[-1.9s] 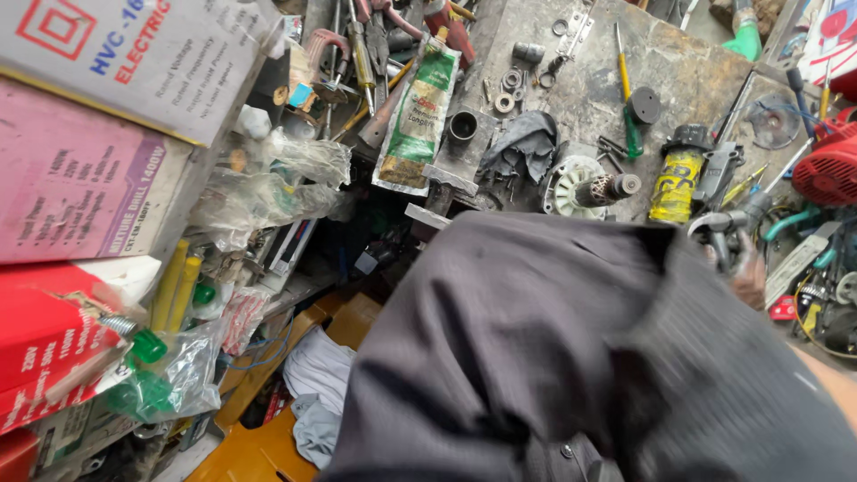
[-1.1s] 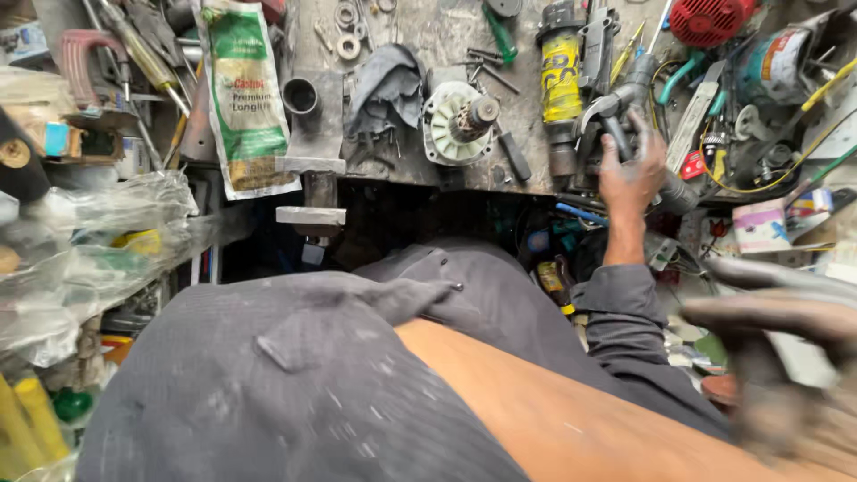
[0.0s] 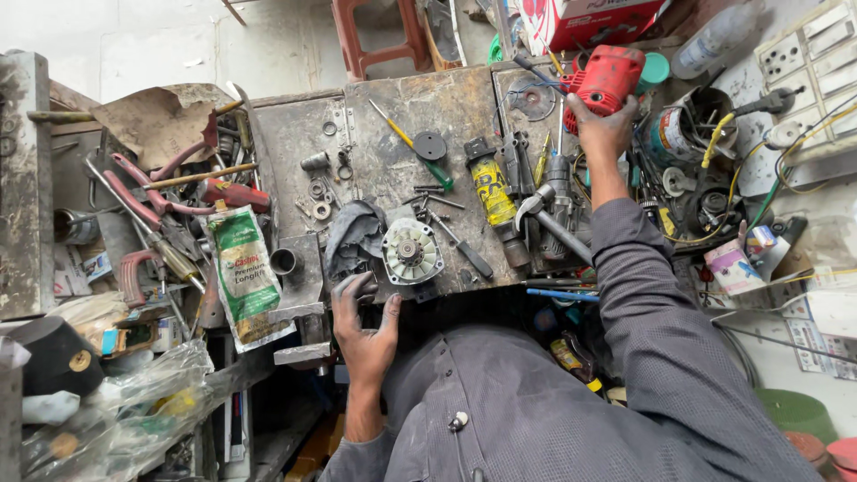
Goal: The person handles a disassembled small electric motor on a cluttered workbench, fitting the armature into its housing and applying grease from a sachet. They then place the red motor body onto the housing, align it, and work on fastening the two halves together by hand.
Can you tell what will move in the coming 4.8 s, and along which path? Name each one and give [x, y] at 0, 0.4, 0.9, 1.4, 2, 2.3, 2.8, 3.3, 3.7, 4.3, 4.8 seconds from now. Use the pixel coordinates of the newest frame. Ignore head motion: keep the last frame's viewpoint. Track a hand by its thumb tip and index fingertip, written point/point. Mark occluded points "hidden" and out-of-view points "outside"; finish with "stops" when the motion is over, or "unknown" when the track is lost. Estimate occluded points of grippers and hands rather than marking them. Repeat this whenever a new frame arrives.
red motor housing: [605, 80] [623, 69] [626, 162] [585, 266] [484, 252] [383, 276] [361, 271] stops
left hand: [396, 294]/[368, 272] [390, 299]/[365, 275] [403, 298]/[376, 267] [400, 309]/[378, 276] [393, 302]/[372, 262] [387, 306]/[364, 265] [390, 309]/[363, 268] [425, 294]/[376, 244] [442, 281]/[386, 223] stops
right hand: [566, 80]/[644, 76] [644, 57]/[651, 43] [716, 157]/[674, 119] [611, 239]/[578, 203] [553, 246]/[554, 177] [461, 265]/[433, 192] [409, 271]/[397, 198] [410, 282]/[399, 210] [400, 280]/[392, 212] [403, 295]/[389, 196] [404, 287]/[394, 209]

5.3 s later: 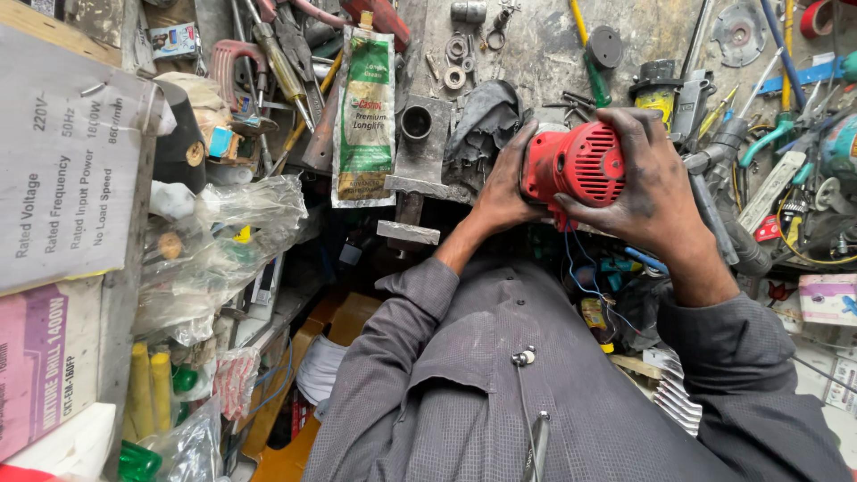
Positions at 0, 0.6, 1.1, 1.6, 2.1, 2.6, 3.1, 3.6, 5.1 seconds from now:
red motor housing: [576, 169] [606, 171] [571, 168] [575, 171] [585, 167] [585, 167] [582, 166] [578, 164] [603, 170]
left hand: [563, 215]/[534, 116] [546, 222]/[524, 122] [544, 208]/[523, 142] [541, 215]/[534, 153] [481, 155]/[483, 104] [485, 170]/[488, 131] [529, 207]/[519, 151] [528, 209]/[519, 157] [605, 200]/[600, 125]
right hand: [560, 202]/[600, 111] [605, 211]/[629, 97] [647, 141]/[597, 97] [669, 126]/[647, 105] [579, 111]/[579, 104] [572, 125]/[594, 116] [627, 196]/[641, 187] [605, 198]/[613, 189] [549, 204]/[561, 197]

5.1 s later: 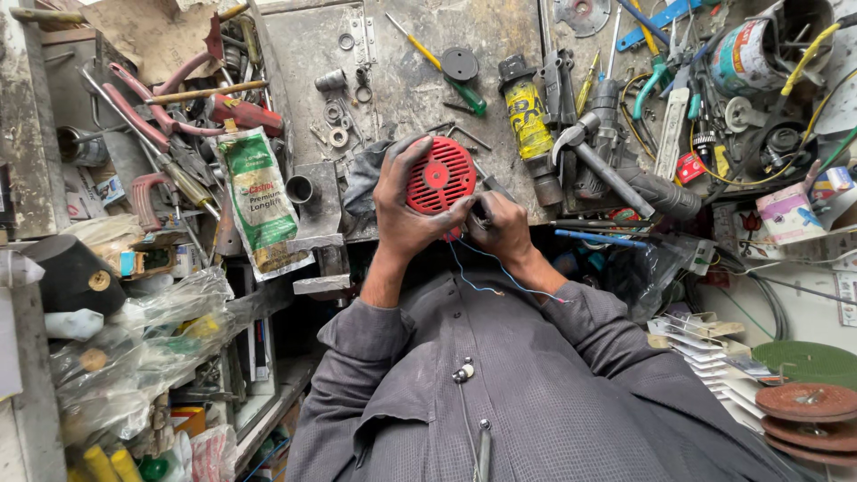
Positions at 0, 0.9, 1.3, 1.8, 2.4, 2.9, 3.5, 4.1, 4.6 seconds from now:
long dark screw: hidden hidden [504, 198] [458, 256] [490, 235] [531, 198] [471, 136] hidden hidden
left hand: [470, 199]/[429, 139] [403, 229]/[378, 211] [436, 257]/[417, 238] [456, 268]/[446, 259] [400, 231]/[394, 224] [401, 224]/[404, 201] [414, 223]/[413, 211] [420, 215]/[396, 189] [435, 157]/[422, 127]
right hand: [468, 210]/[475, 201] [451, 96]/[459, 92] [513, 189]/[516, 175] [476, 250]/[482, 227] [499, 225]/[502, 201] [538, 196]/[541, 181] [490, 151]/[488, 141] [441, 115]/[447, 101] [474, 123]/[478, 104]

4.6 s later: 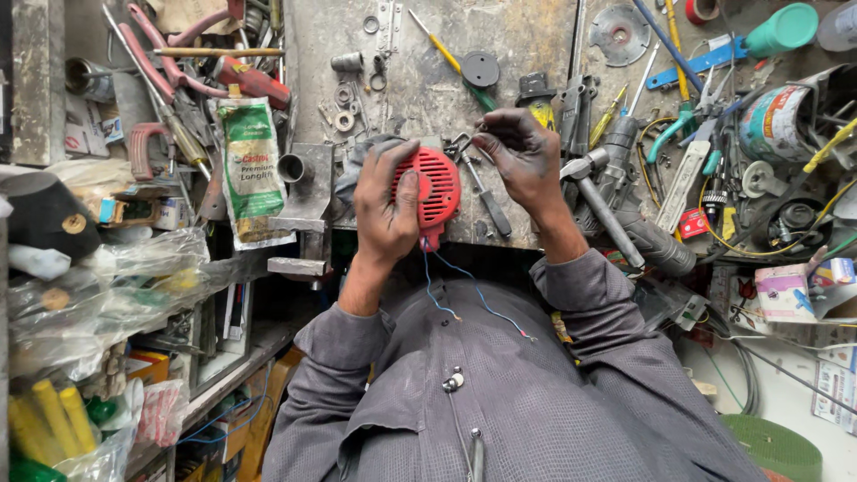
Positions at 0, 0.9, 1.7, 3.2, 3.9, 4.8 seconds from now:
red motor housing: [427, 189] [429, 192] [428, 190] [402, 191] stops
long dark screw: [469, 138] [449, 160] hidden hidden hidden hidden
left hand: [423, 170]/[416, 137] [400, 176]/[407, 147] [403, 175]/[407, 149] [401, 159]/[395, 145] [401, 180]/[407, 165] [414, 153]/[418, 146]
right hand: [478, 138]/[486, 119] [471, 173]/[446, 167] [450, 132]/[458, 124] [438, 155]/[445, 136] [439, 155]/[441, 140] [447, 144]/[447, 133]

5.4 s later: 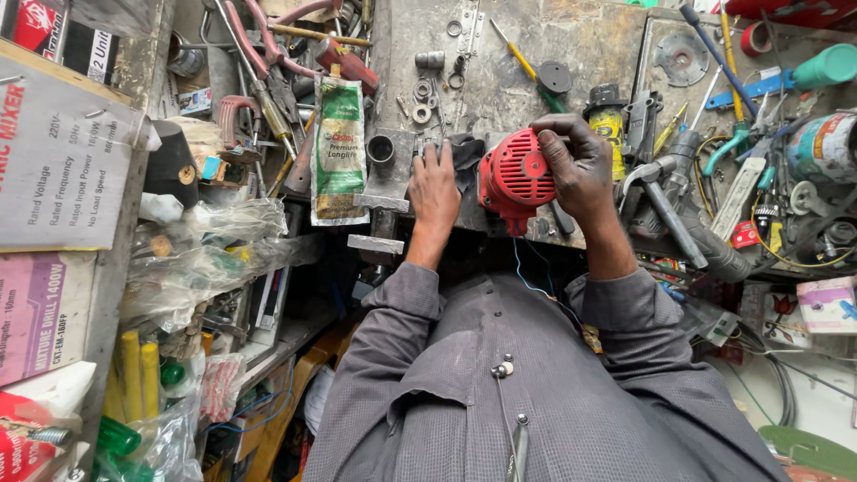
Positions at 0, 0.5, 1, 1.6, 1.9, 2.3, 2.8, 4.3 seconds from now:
grey rag: [462, 157] [436, 171] [528, 167] [417, 189] [505, 216] [468, 234] [438, 206] [432, 205]
black-handled screwdriver: [562, 218] [562, 218] [562, 218] [562, 218] [562, 218] [562, 218] [562, 218] [598, 217]
left hand: [444, 175]/[442, 143] [409, 138]/[420, 159] [541, 224]/[533, 139] [399, 143]/[427, 144] [494, 200]/[500, 158] [423, 201]/[466, 199] [399, 190]/[442, 168] [421, 187]/[420, 176]
right hand: [544, 134]/[537, 128] [599, 127]/[589, 111] [539, 193]/[529, 129] [459, 286]/[428, 215] [517, 187]/[495, 121] [433, 256]/[438, 208] [457, 243]/[444, 183] [592, 214]/[603, 200]

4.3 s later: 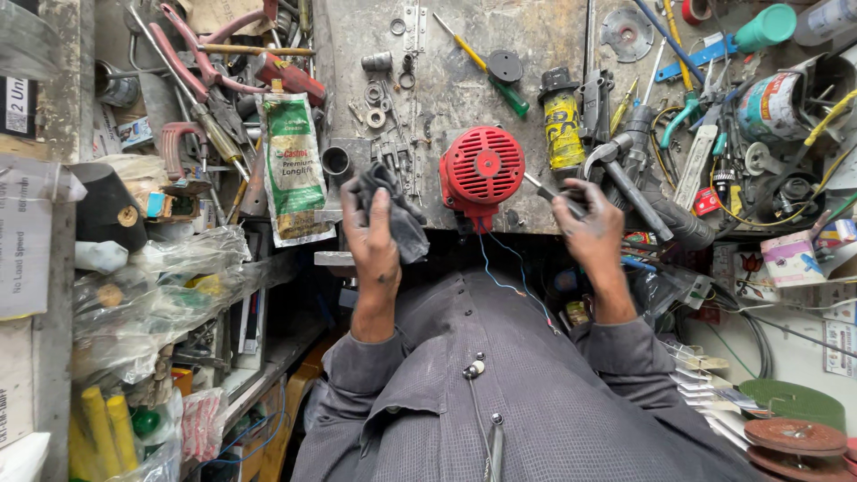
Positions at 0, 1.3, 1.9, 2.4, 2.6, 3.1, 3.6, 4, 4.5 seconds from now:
red motor housing: [482, 169] [502, 174] [503, 172] [506, 170] [506, 173] [508, 173] [507, 171] [499, 175] [498, 171]
grey rag: [394, 212] [397, 169] stops
black-handled screwdriver: [562, 201] [549, 191] [541, 187] [539, 189] [539, 190] [534, 189] [545, 190] [551, 171] [550, 184]
left hand: [381, 195]/[378, 184] [511, 158]/[516, 131] [510, 156]/[516, 131] [508, 157]/[515, 132] [510, 156]/[515, 129] [512, 154]/[517, 130] [506, 148]/[511, 127] [498, 150]/[506, 124] [501, 143]/[506, 123]
right hand: [557, 198]/[567, 183] [537, 201]/[563, 170] [532, 197]/[551, 157] [547, 193]/[549, 165] [532, 193]/[547, 159] [530, 178]/[545, 149] [531, 198]/[530, 172] [526, 172]/[541, 142] [526, 189]/[535, 153]

